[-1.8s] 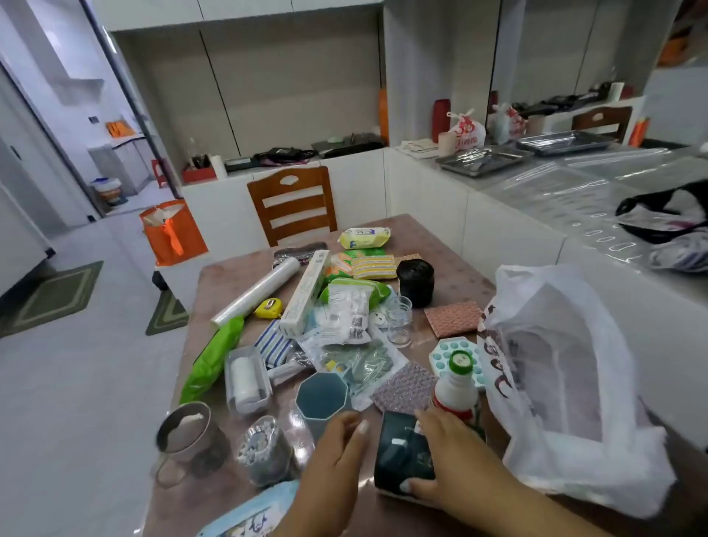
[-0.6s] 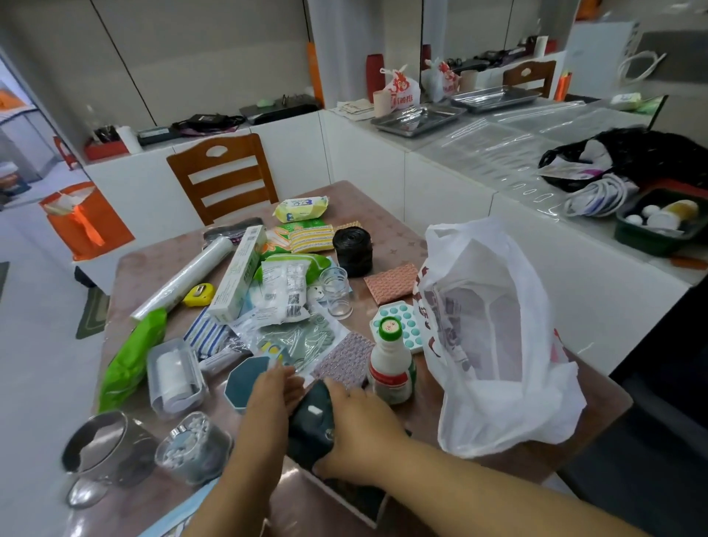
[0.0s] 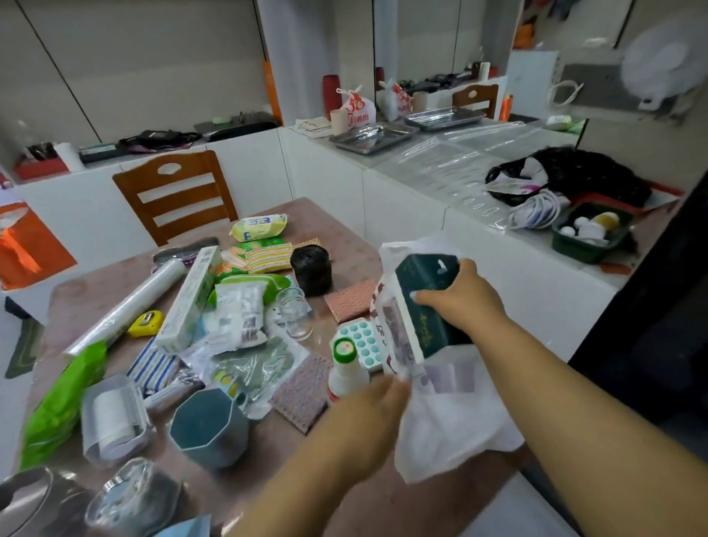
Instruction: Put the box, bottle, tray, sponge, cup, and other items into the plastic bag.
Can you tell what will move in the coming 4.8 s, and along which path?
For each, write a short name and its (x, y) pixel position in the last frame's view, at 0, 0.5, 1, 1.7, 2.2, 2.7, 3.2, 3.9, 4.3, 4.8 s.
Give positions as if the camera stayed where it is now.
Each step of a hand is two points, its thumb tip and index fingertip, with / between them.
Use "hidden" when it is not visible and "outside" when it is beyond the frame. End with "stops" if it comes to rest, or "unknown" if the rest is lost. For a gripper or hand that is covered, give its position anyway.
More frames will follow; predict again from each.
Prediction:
dark green tissue box: (429, 304) (389, 296) stops
white bottle with green cap: (347, 374) (348, 379) (394, 286) (407, 394) stops
white and teal ice tray: (362, 342) (362, 342) (362, 342) (362, 342) (347, 343) (336, 316) (318, 357) (305, 356) (313, 343) (386, 290)
purple sponge: (303, 393) (303, 393) (303, 393) (303, 393) (303, 393) (308, 385) (316, 409) (307, 413) (314, 392) (347, 385)
pink sponge: (352, 300) (352, 300) (352, 300) (352, 300) (352, 300) (352, 300) (352, 300) (335, 286) (316, 318) (364, 273)
white plastic bag: (448, 376) (446, 336) (451, 377) (429, 357) (411, 347) (417, 353) stops
left hand: (404, 377)/(413, 381) (405, 434)/(407, 427) (396, 444)/(405, 448) (348, 382)/(362, 382) (305, 367)/(342, 370) (281, 375)/(297, 374) (315, 364)/(314, 372) (290, 364)/(301, 372) (285, 351)/(305, 353) (341, 346)/(334, 377)
right hand: (411, 295)/(450, 268) (335, 381)/(318, 332) (402, 243)/(416, 238) (366, 318)/(383, 321) (337, 341)/(351, 323) (327, 314)/(342, 308) (296, 340)/(315, 351) (339, 266)/(353, 265) (322, 328)/(330, 328) (376, 288)/(371, 279)

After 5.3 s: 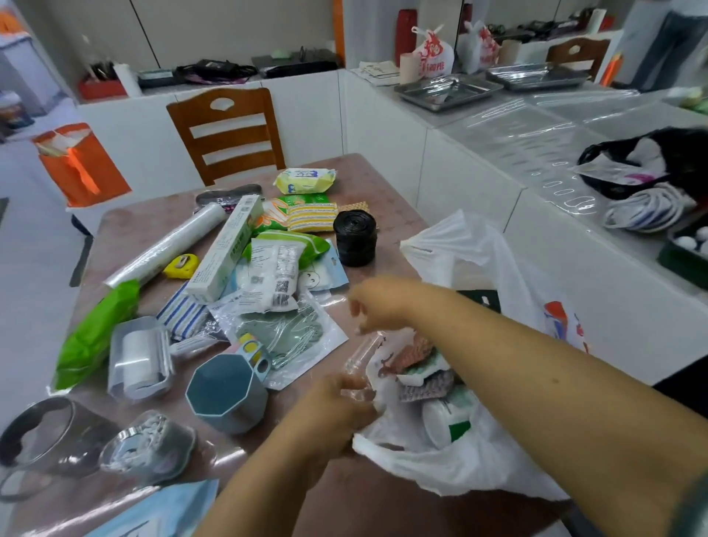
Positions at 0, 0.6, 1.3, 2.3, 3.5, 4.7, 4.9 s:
small clear cup: (361, 357) (329, 312) (387, 384) (359, 382) hidden hidden hidden
cotton swab container: (148, 447) (148, 447) (148, 447) (148, 447) (133, 461) (346, 248) (364, 328)
white plastic bag: (476, 371) (467, 369) (465, 368) (423, 356) (410, 367) (410, 367) (420, 364)
left hand: (387, 406)/(376, 388) (368, 395)/(356, 391) (346, 375)/(339, 373) (303, 326)/(305, 334) (30, 479)/(76, 483) (284, 271)/(265, 288) (316, 368)/(279, 334)
right hand: (357, 331)/(357, 314) (337, 337)/(332, 300) (388, 400)/(403, 385) (383, 252)/(411, 261) (124, 480)/(115, 425) (331, 279)/(350, 203) (380, 357)/(358, 300)

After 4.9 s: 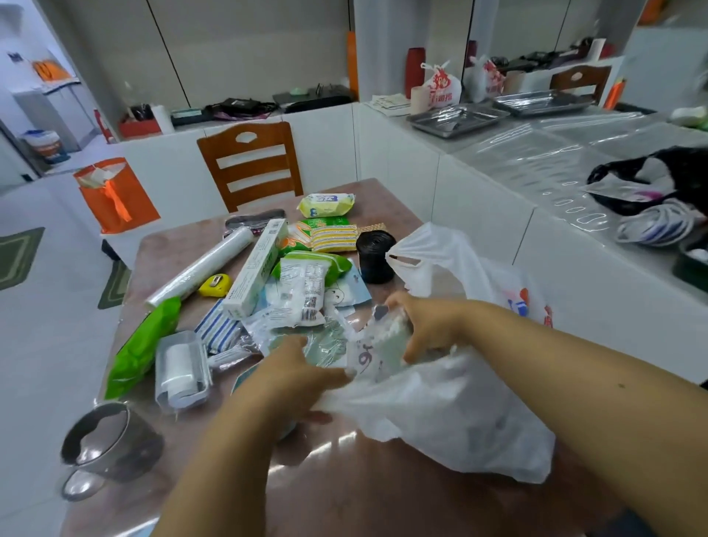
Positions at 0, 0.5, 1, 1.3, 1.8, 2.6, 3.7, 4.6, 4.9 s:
blue octagonal mug: (248, 380) (248, 380) (248, 380) (248, 380) (257, 411) (199, 429) (222, 442) (288, 326) (376, 359)
gray translucent mug: (111, 445) (111, 445) (111, 445) (111, 445) (111, 445) (164, 443) (176, 430) (283, 258) (314, 280)
white plastic bag: (448, 371) (451, 371) (439, 374) (426, 379) (423, 340) (423, 340) (423, 340) (423, 340) (436, 394)
left hand: (356, 370)/(318, 341) (302, 306)/(284, 282) (298, 323)/(308, 321) (267, 343)/(280, 343) (124, 420)/(143, 422) (121, 462)/(147, 482) (128, 446)/(164, 442) (272, 356)/(279, 386) (296, 370)/(287, 352)
right hand: (410, 364)/(386, 312) (398, 372)/(395, 364) (359, 260)/(358, 306) (322, 252)/(324, 295) (233, 407)/(240, 355) (203, 387)/(232, 405) (213, 426)/(186, 399) (306, 279)/(316, 280) (388, 322)/(397, 313)

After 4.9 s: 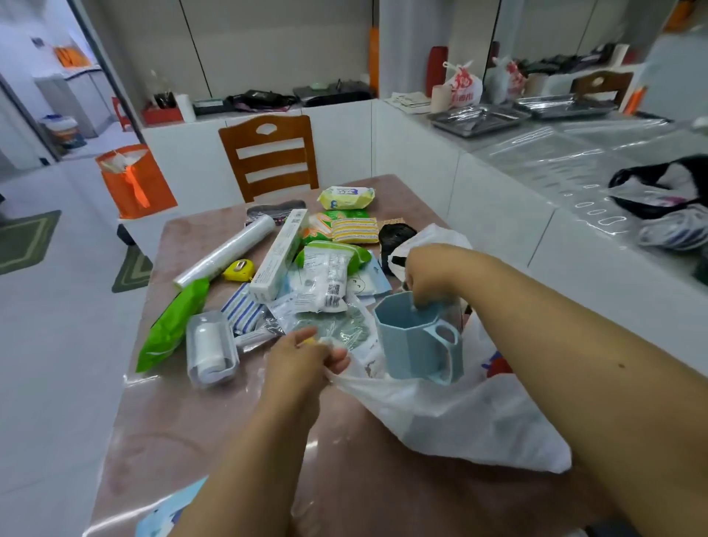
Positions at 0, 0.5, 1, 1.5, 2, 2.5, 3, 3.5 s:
blue octagonal mug: (416, 337) (457, 318) (411, 315) (387, 340) (438, 351) stops
gray translucent mug: (355, 262) (404, 300) (454, 338) stops
blue and white wet wipe pack: (171, 513) (171, 513) (171, 513) (171, 513) (171, 513) (171, 513) (171, 513) outside
white plastic bag: (465, 376) (474, 360) (465, 356) (452, 364) (454, 364) (458, 371) (454, 340) (454, 340)
left hand: (331, 347)/(321, 331) (342, 313)/(336, 289) (333, 304)/(334, 292) (324, 337)/(321, 322) (321, 343)/(306, 327) (321, 337)/(323, 332) (181, 382)/(205, 394) (172, 496)/(188, 520)
right hand: (419, 307)/(430, 298) (420, 279)/(424, 278) (355, 243)/(364, 223) (360, 346)/(359, 302) (420, 352)/(425, 344) (381, 308)/(398, 326) (176, 360)/(203, 380) outside/(225, 509)

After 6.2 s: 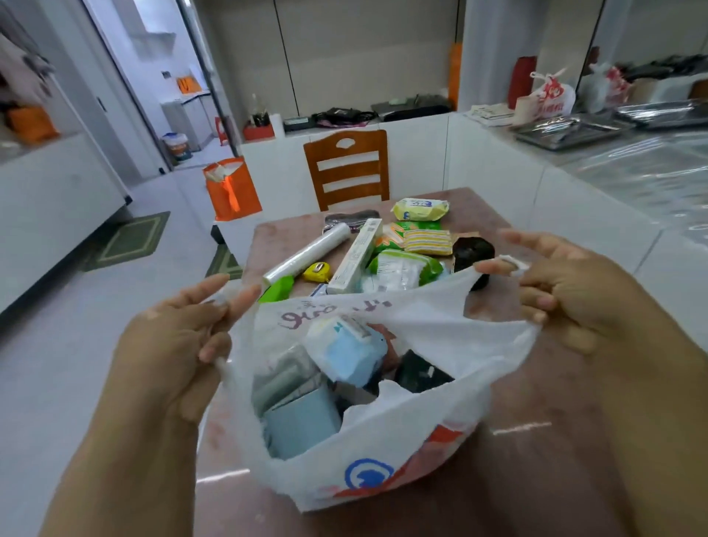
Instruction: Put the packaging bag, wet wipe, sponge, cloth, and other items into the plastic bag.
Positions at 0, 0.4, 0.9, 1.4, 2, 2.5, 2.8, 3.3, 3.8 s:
white plastic bag: (371, 393) (402, 398) (392, 415) (385, 398) stops
white packet with QR code: (397, 273) (397, 273) (397, 273) (397, 273) (397, 273) (391, 289) (347, 271) (306, 286) (317, 285)
small pink jar with yellow lid: (366, 350) (366, 350) (366, 350) (366, 350) (366, 350) (366, 350) (366, 350) (360, 356) (360, 247)
left hand: (214, 307)/(224, 280) (219, 307)/(227, 278) (258, 358)/(280, 325) (242, 278)/(262, 286) (345, 238)/(351, 269) (353, 268)/(348, 290) (333, 252)/(355, 274) (301, 267)/(320, 260) (306, 258)/(322, 264)
right hand: (520, 283)/(493, 237) (535, 270)/(512, 225) (432, 259)/(441, 236) (338, 279)/(358, 313) (407, 268)/(417, 274) (404, 288)/(409, 284) (358, 245)/(365, 242) (373, 352)/(365, 344) (354, 236)/(354, 251)

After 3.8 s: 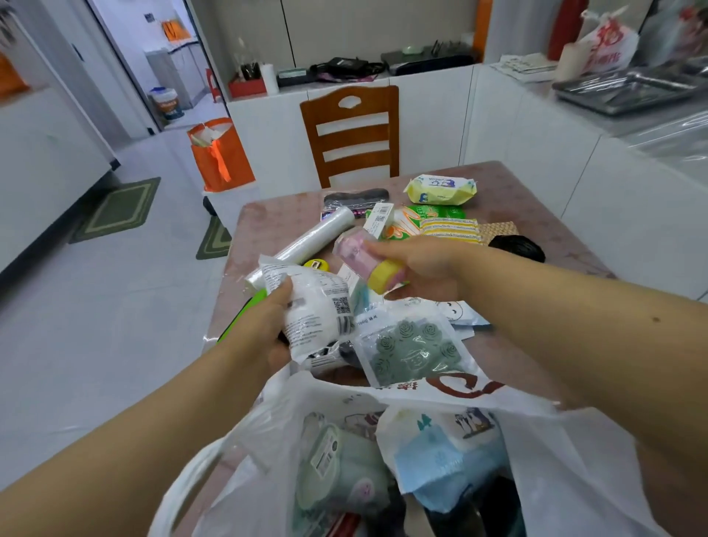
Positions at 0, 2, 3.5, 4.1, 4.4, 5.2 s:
white packet with QR code: (310, 309) (395, 485) (395, 485) hidden hidden hidden
clear packet with gray-green round mat: (414, 350) (409, 351) (359, 255) (334, 296) (328, 305) (366, 339)
green wet wipe pack: (425, 268) (425, 268) (425, 268) (414, 266) (410, 271) (318, 295)
lint roller in clear case: hidden (277, 346) (338, 352) stops
left hand: (293, 276)/(316, 283) (300, 369)/(275, 377) (325, 241)/(342, 250) (314, 280)/(328, 277) (305, 286)/(319, 279) (300, 265)/(334, 263)
right hand: (361, 247)/(361, 267) (405, 313)/(431, 308) (375, 218)/(370, 221) (408, 278)/(439, 251) (400, 285)/(437, 247) (320, 274)/(308, 267)

